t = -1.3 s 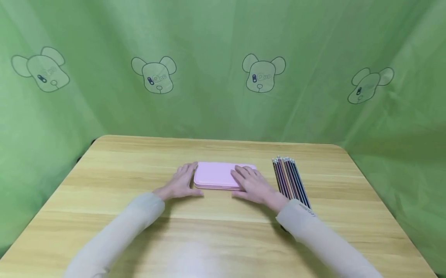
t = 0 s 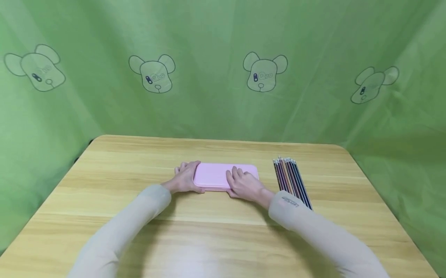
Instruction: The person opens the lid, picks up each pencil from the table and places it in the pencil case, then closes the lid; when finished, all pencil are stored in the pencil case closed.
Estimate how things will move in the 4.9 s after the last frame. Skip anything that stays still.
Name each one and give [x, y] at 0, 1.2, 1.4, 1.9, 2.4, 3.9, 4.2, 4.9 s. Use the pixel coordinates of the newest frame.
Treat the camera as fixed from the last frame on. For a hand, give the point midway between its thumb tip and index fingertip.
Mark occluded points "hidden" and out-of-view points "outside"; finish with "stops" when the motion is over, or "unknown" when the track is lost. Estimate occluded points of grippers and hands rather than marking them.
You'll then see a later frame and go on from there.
right hand: [238, 179] [241, 178] [241, 176] [243, 179] [244, 178] [268, 158] [266, 169] [265, 176]

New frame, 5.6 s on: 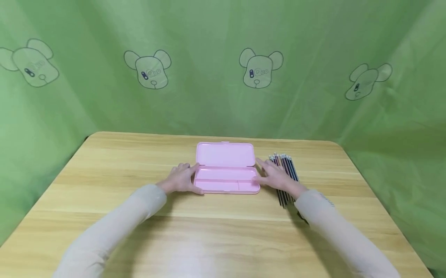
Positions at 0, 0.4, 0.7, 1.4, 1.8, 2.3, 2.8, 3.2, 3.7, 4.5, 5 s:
dark patterned pencil: hidden hidden [299, 181] [300, 181] [301, 182] [302, 182] [303, 182] [302, 179] [286, 162] [253, 168] [236, 173]
right hand: [264, 168] [291, 167] [306, 173] [308, 178] [309, 179] [312, 179] [310, 179] [310, 178] [298, 166] [267, 171] [249, 173]

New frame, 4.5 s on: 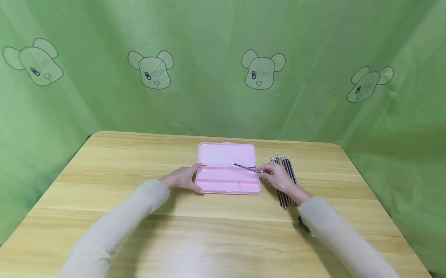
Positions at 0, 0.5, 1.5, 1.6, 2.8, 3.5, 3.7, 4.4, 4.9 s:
dark patterned pencil: [254, 169] [237, 174] [227, 180] [227, 180] hidden hidden hidden hidden hidden
right hand: [268, 172] [250, 173] [240, 177] [241, 177] [282, 173] [304, 171] [304, 175] [307, 180] [308, 174]

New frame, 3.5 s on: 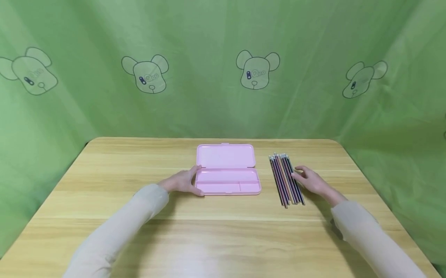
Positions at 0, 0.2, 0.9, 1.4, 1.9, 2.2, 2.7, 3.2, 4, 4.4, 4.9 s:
dark patterned pencil: [296, 180] [296, 180] [299, 180] [299, 172] [278, 165] [267, 166] [255, 167] [240, 170] [226, 178] stops
right hand: [303, 169] [303, 173] [306, 178] [307, 171] [293, 167] [284, 168] [271, 168] [256, 171] [241, 176] stops

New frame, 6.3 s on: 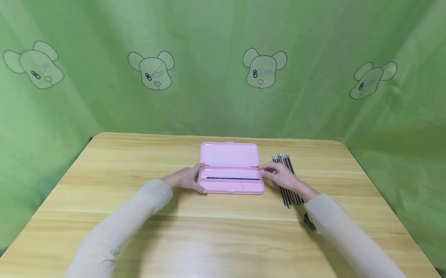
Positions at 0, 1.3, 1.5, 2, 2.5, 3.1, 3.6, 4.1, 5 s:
dark striped pencil: hidden [295, 178] [295, 178] [298, 179] [302, 174] [280, 168] [265, 168] [251, 168] [230, 174]
right hand: [270, 170] [303, 174] [303, 175] [305, 177] [310, 173] [296, 170] [281, 170] [268, 169] [245, 173]

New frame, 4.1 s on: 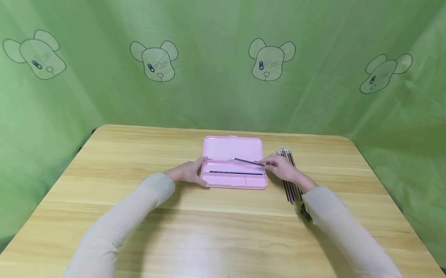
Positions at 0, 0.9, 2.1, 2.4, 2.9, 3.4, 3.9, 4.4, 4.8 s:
dark striped pencil: [254, 163] [234, 168] stops
right hand: [272, 164] [249, 168] [250, 167] [257, 165] [278, 167] [298, 168] [307, 169] [308, 172] [309, 173]

